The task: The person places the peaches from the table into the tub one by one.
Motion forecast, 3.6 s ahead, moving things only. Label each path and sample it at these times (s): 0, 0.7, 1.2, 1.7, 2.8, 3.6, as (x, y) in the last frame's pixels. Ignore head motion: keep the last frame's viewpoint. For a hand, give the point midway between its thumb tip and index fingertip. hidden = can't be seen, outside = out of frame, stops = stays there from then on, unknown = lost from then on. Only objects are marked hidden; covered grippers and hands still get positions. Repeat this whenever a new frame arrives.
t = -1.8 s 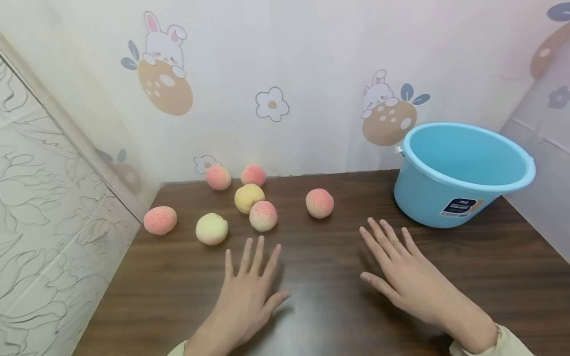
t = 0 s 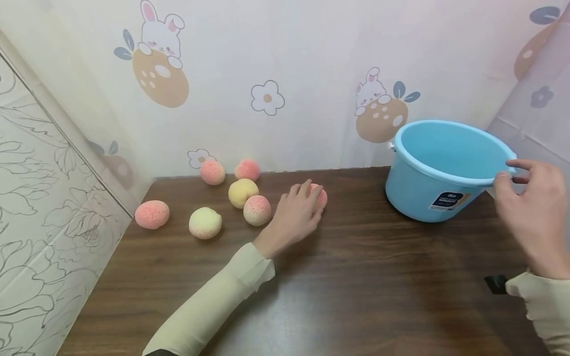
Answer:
light blue plastic tub: (449, 170) (448, 169) (444, 169) (433, 175) (425, 177) (410, 187)
right hand: (525, 169) (520, 163) (511, 163) (510, 163) (495, 161) (477, 168)

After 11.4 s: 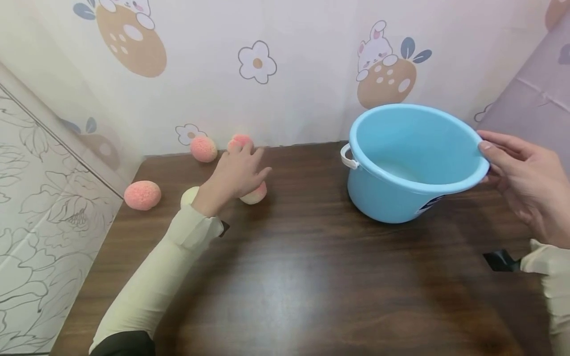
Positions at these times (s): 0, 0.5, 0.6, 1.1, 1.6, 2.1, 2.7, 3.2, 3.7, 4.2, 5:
pink and cream speckled peach: (253, 190) (253, 190) (253, 190) (254, 190) (255, 188) (269, 179) (283, 160) (302, 144) (331, 135) (366, 127) (403, 147)
left hand: (273, 164) (270, 181) (271, 182) (271, 189) (272, 193) (286, 177) (303, 158) (321, 143) (356, 130) (392, 125) (424, 147)

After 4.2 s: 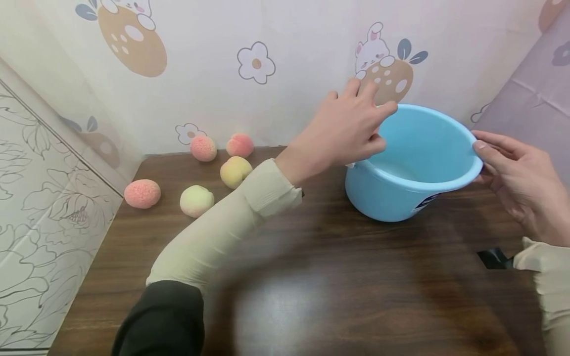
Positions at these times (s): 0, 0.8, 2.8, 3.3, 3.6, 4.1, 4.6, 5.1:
pink and cream speckled peach: (362, 127) (398, 147) hidden hidden hidden hidden hidden hidden
left hand: (387, 125) (419, 146) unknown

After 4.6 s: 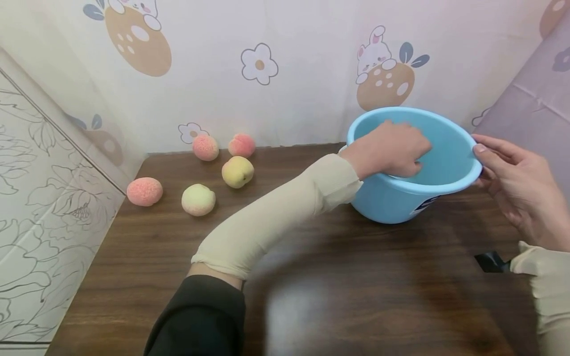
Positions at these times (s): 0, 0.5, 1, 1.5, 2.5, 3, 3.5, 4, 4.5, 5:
yellow peach: (238, 172) (238, 172) (238, 172) (238, 172) (238, 172) (238, 172) (239, 171) (239, 174) (250, 167) (273, 153)
left hand: (429, 162) (419, 143) (391, 137) (364, 135) (286, 143) (265, 153) (258, 162) (257, 164) (268, 158) (291, 144)

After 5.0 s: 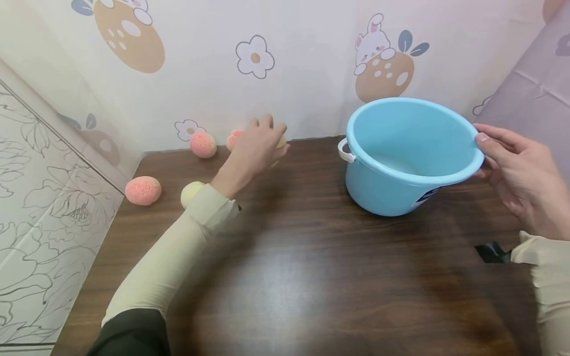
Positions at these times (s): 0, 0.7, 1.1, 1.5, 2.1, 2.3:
yellow peach: (272, 148) (305, 128) (320, 118) (337, 112) (365, 105) (375, 105)
left hand: (290, 139) (324, 123) (340, 111) (361, 103) (394, 98) (406, 97)

